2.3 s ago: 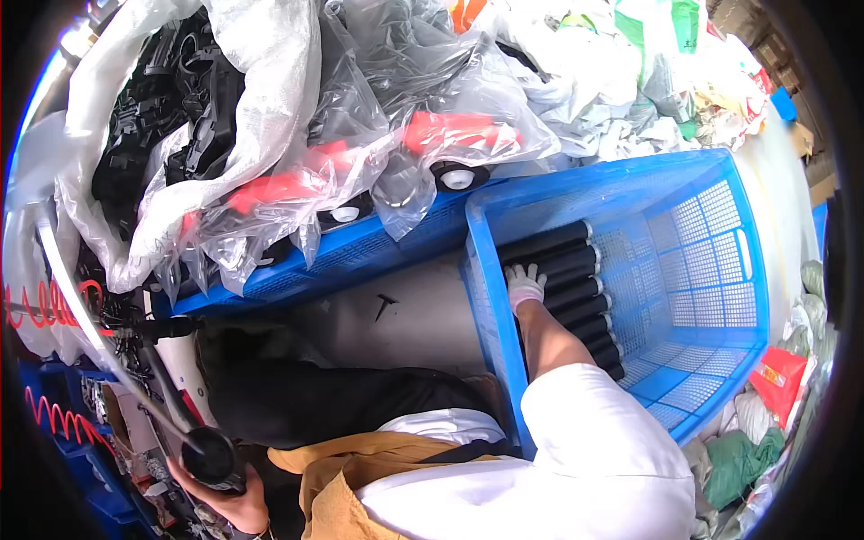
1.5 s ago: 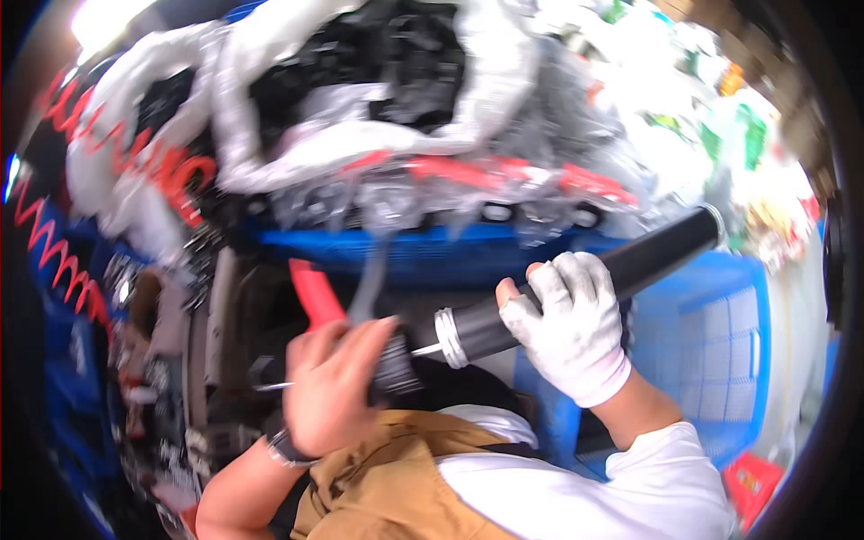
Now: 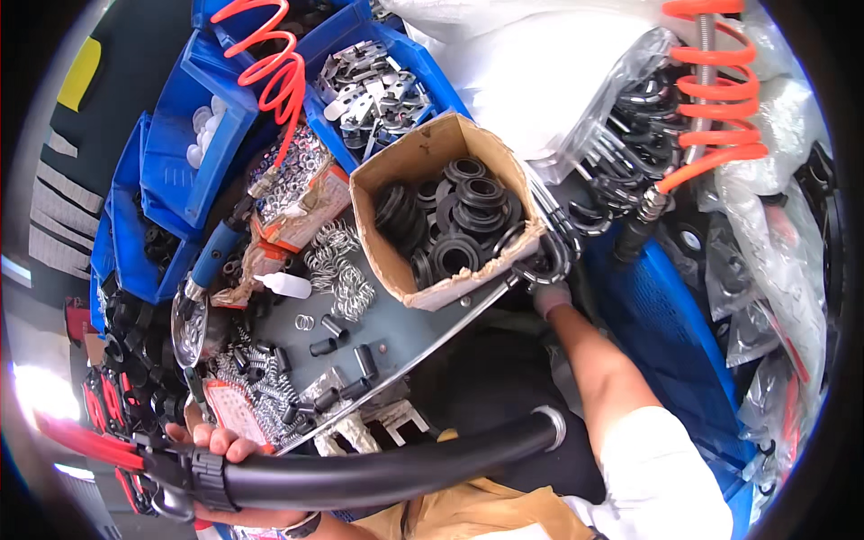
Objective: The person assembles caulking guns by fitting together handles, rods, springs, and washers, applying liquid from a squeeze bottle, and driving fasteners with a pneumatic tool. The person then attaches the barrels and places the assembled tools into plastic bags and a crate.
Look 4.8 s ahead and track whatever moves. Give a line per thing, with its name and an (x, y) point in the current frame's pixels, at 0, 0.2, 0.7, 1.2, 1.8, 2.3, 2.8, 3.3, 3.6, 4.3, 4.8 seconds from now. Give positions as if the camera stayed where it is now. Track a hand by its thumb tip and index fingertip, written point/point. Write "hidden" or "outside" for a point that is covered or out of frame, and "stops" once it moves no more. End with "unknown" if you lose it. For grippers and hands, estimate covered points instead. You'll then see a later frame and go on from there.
black and red caulking gun handle with rod: (165, 475) (138, 468) (157, 446) (166, 455) (159, 456) (169, 450) (135, 464) (316, 530) outside (434, 493) hidden
black barrel tube: (391, 477) (368, 476) (358, 480) (360, 512) (353, 515) (342, 506) (293, 476) (378, 539) (396, 539) (449, 535) (710, 233)
black ribbed end cap: hidden hidden (554, 445) (538, 498) (549, 506) (530, 514) (496, 434) hidden hidden hidden (582, 407)
left hand: (187, 495)/(170, 427) (167, 489)/(156, 435) (163, 468)/(174, 426) (171, 469)/(185, 441) (166, 471)/(180, 439) (171, 462)/(186, 437) (141, 475)/(154, 435) outside/(270, 490) outside/(378, 515) (425, 529)/(379, 449) outside
right hand: (531, 288)/(529, 281) (534, 308)/(538, 294) (543, 491)/(547, 417) (545, 508)/(540, 532) (533, 526)/(544, 532) (523, 534)/(514, 512) (489, 445)/(470, 427) (473, 509)/(430, 442) outside/(420, 522) (488, 473)/(469, 391) (590, 372)/(676, 292)

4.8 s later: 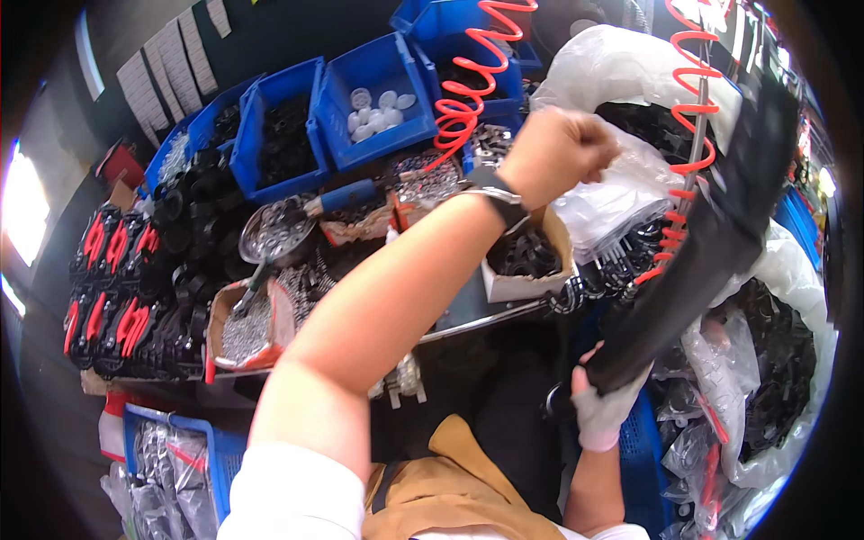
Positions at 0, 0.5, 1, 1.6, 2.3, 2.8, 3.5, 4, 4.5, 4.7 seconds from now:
black and red caulking gun handle with rod: (759, 155) (783, 314) (776, 358) (729, 256) (659, 278) (714, 152) (107, 405) hidden hidden hidden
black barrel tube: (661, 310) (655, 391) (640, 410) (674, 466) (638, 468) (656, 397) (207, 444) outside outside outside
black ribbed end cap: (559, 401) (564, 410) (562, 422) hidden hidden hidden hidden hidden hidden hidden
clear plastic bag: (614, 196) (602, 213) (598, 197) (615, 195) (637, 316) (660, 320) (199, 435) outside outside outside
left hand: (606, 161)/(608, 164) (559, 199)/(564, 198) (572, 160)/(567, 144) (563, 182)/(606, 147) (623, 448)/(650, 450) (540, 493)/(541, 497) (255, 491)/(243, 454) outside outside/(182, 536) (178, 539)/(175, 528)
right hand: (572, 374)/(635, 343) (574, 411)/(621, 383) (569, 428)/(610, 398) outside/(623, 496) outside/(635, 482) (667, 462)/(622, 413) (281, 499)/(270, 460) (187, 513)/(178, 513) unknown

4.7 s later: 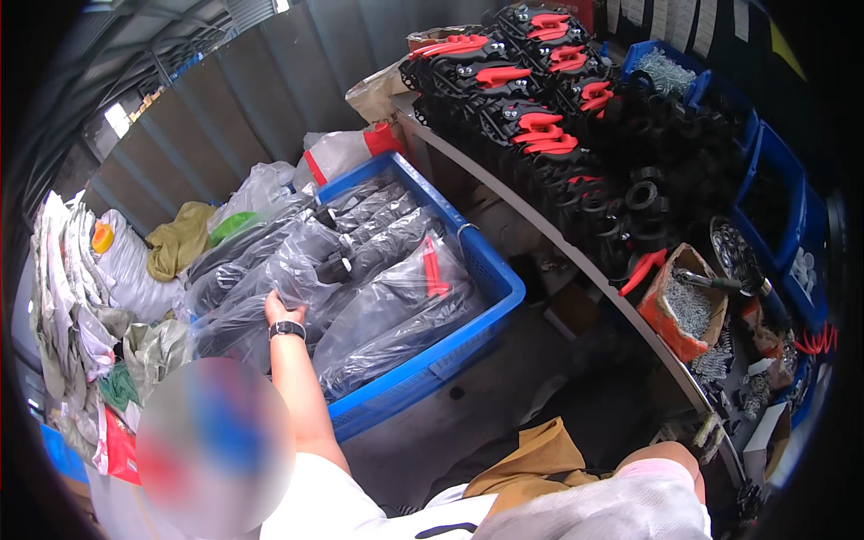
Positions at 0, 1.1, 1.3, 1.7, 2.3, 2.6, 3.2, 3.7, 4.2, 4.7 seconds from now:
black and red caulking gun handle: hidden (622, 246) (622, 246) (622, 246) (637, 204) (712, 240) (729, 400) (708, 407) (719, 414) (722, 412)
small black sleeve: hidden hidden hidden hidden (760, 385) (736, 394) (762, 400) hidden hidden hidden
short metal spring: hidden (756, 375) (756, 375) (756, 375) (756, 375) (756, 375) (756, 375) (754, 381) (752, 423) (747, 429)
left hand: (281, 280)/(292, 270) (646, 242)/(655, 225) (652, 249)/(665, 222) (646, 180)/(647, 162) (651, 210)/(653, 184) (718, 273)/(716, 196) (727, 412)/(725, 380) (711, 404)/(711, 392) (709, 438)/(722, 405) (734, 404)/(730, 399)

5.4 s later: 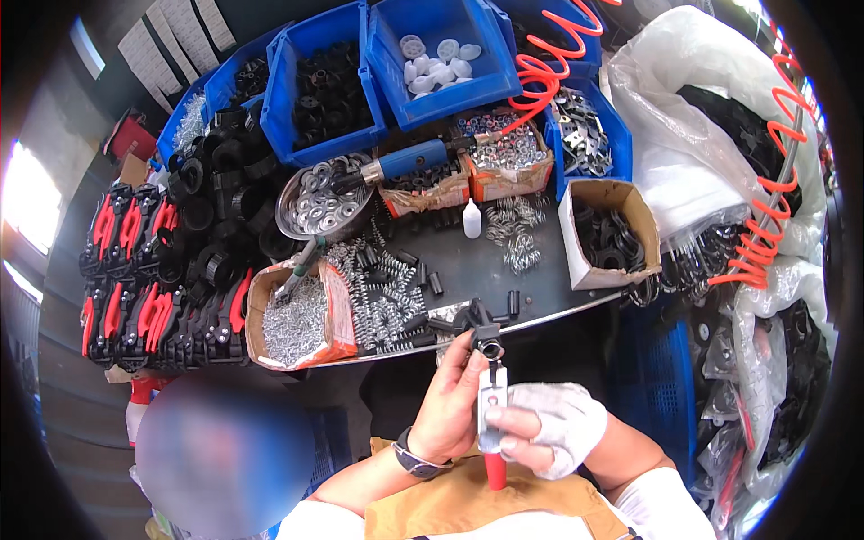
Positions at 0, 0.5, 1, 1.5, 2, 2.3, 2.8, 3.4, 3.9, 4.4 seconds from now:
black and red caulking gun handle: (489, 358) (500, 379) (509, 390) (509, 429) (493, 390) (527, 394) (542, 394) (549, 349) (470, 340) (265, 323)
silver metal release plate: (493, 408) (528, 423) (527, 415) (523, 439) (488, 403) (525, 403) (540, 405) (546, 352) (485, 340) (296, 353)
metal rod with black hook: hidden hidden hidden hidden hidden hidden (650, 268) (661, 382) (584, 388) (388, 427)
left hand: (473, 354)/(487, 330) (492, 394)/(490, 355) (516, 420)/(501, 362) (511, 466)/(534, 396) (489, 422)/(511, 372) (517, 424)/(538, 366) (533, 427)/(545, 367) (551, 365)/(551, 312) (483, 365)/(464, 300) (291, 377)/(263, 304)
right hand: (506, 447)/(499, 433) (528, 457)/(552, 448) (539, 437)/(544, 433) (548, 445)/(545, 423) (607, 400)/(619, 358) (681, 285)/(692, 277) (651, 295)/(658, 304) (654, 474)/(652, 466) (662, 468)/(665, 460) (430, 331)/(426, 319)

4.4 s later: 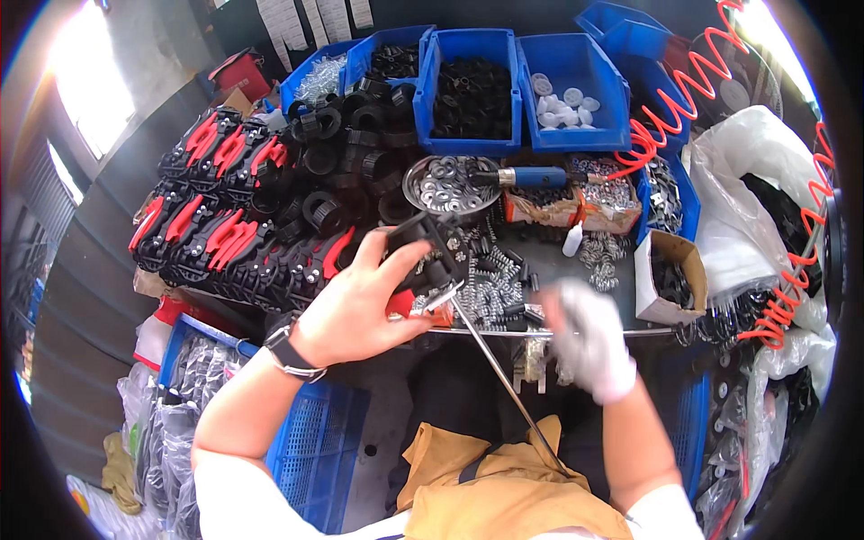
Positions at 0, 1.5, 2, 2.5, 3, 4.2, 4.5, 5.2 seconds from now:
black and red caulking gun handle: (421, 259) (591, 219) (732, 285) (644, 365) (562, 410) (563, 373) (567, 380) (567, 380)
silver metal release plate: (441, 296) (596, 287) (715, 346) hidden hidden hidden hidden hidden
metal rod with black hook: (506, 385) (594, 400) (675, 446) (613, 453) (568, 391) (569, 367) (569, 360) (569, 360)
black threaded collar ring: hidden hidden hidden hidden hidden (376, 137) (360, 131) (552, 354)
left hand: (420, 320)/(429, 241) (568, 294)/(585, 226) (673, 328)/(723, 308) (593, 399)/(619, 389) (551, 490)/(575, 467) (385, 160)/(386, 139) (363, 155)/(382, 128) (554, 395)/(544, 325)
right hand: (552, 314)/(548, 305) (683, 256)/(678, 227) (727, 292)/(756, 242) (600, 410)/(583, 388) (575, 413)/(571, 405) (563, 375)/(566, 358) (695, 277)/(703, 282) (566, 394)/(577, 344)

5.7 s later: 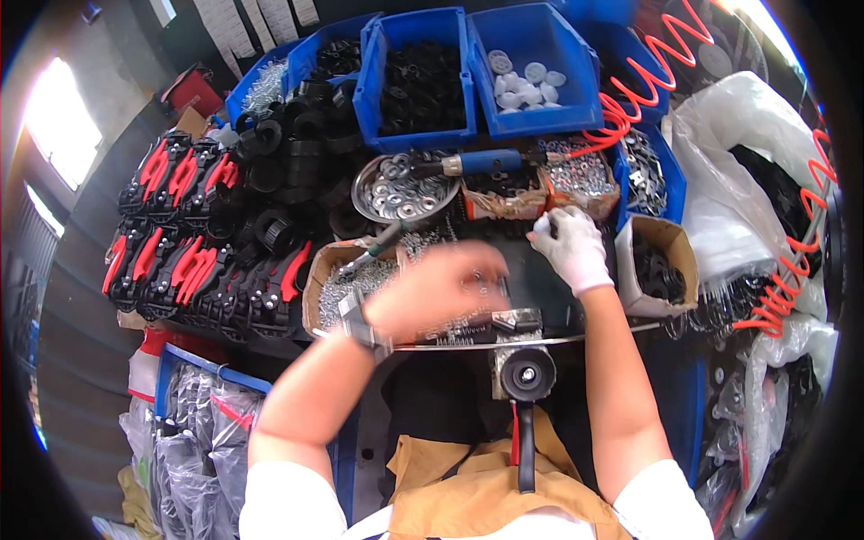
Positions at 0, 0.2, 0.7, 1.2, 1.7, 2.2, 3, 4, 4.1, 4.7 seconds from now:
small white squeeze bottle: (543, 227) (542, 250) (582, 263) (592, 280) (561, 369) (550, 399) (551, 396) (559, 239) (546, 227) (539, 234)
black ribbed plunger disc: hidden hidden hidden (396, 103) (507, 385) (515, 411) (517, 401) (495, 388) (489, 379) hidden
left hand: (500, 308)/(495, 265) (407, 109)/(387, 93) (425, 98)/(419, 89) (391, 91)/(394, 86) (516, 408)/(500, 363) (521, 427)/(515, 398) (520, 423)/(506, 379) (479, 385)/(495, 369) (481, 384)/(481, 357) (535, 376)/(541, 357)
right hand: (535, 236)/(553, 225) (530, 266)/(546, 251) (580, 278)/(568, 259) (582, 295)/(594, 273) (579, 359)/(576, 343) (577, 390)/(565, 387) (578, 394)/(561, 395) (549, 249)/(560, 235) (537, 242)/(552, 227) (488, 172)/(476, 146)

